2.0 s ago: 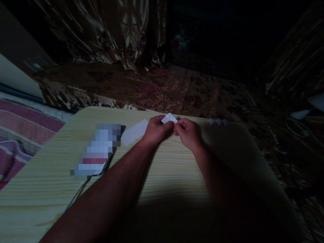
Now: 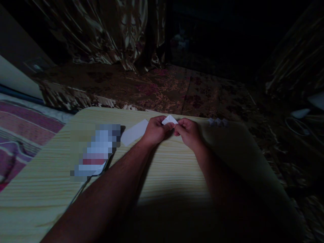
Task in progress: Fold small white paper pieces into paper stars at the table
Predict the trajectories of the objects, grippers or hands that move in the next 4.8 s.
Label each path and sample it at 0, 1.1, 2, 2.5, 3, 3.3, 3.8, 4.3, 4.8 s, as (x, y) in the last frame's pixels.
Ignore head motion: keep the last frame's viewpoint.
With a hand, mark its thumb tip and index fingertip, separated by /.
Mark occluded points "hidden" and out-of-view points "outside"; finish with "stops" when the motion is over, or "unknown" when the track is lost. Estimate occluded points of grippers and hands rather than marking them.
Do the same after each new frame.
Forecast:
small folded white paper piece: (170, 120) (171, 129) (173, 132) (174, 133) (175, 134) stops
left hand: (175, 125)/(172, 126) (173, 124)/(170, 127) (175, 128)/(173, 130) (175, 129)/(172, 132) (176, 132)/(173, 134) stops

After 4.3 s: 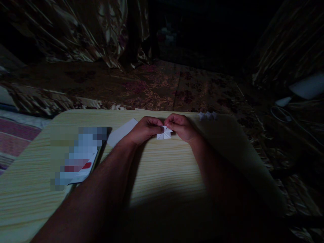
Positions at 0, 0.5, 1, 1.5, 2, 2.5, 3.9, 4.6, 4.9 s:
small folded white paper piece: (165, 133) (165, 133) (165, 133) (166, 133) (166, 132) (166, 131) (165, 129) (163, 125) (162, 126)
left hand: (165, 130)/(162, 131) (165, 131)/(162, 131) (166, 131)/(163, 132) (166, 130)/(163, 132) (168, 130)/(165, 131) (168, 131)/(164, 131) (166, 127)/(163, 127) (164, 123)/(159, 124) (165, 124)/(161, 124)

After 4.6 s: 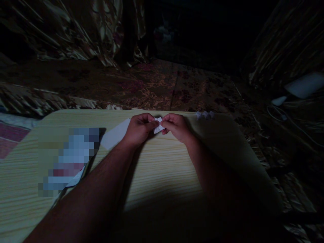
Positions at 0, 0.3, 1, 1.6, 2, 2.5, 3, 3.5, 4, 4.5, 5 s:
small folded white paper piece: (159, 126) (158, 126) (158, 126) (159, 127) (158, 127) (158, 127) (159, 127) (158, 122) (160, 122) (158, 122) (151, 115)
left hand: (160, 123)/(155, 124) (161, 124)/(157, 124) (160, 124)/(157, 126) (159, 124)/(156, 125) (159, 123)/(155, 125) (155, 115)/(154, 124) (159, 122)/(156, 126) (162, 124)/(159, 126) (163, 126)/(160, 127) (160, 123)/(157, 125) (156, 118)/(153, 117)

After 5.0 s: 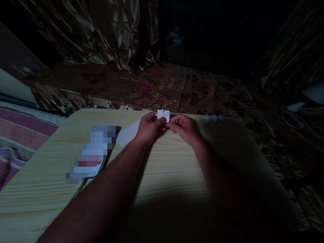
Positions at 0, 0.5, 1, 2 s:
small folded white paper piece: (164, 116) (167, 117) (166, 124) (166, 131)
left hand: (168, 119)/(165, 118) (171, 122)/(169, 121) (169, 125)/(168, 116) (169, 126)/(168, 123)

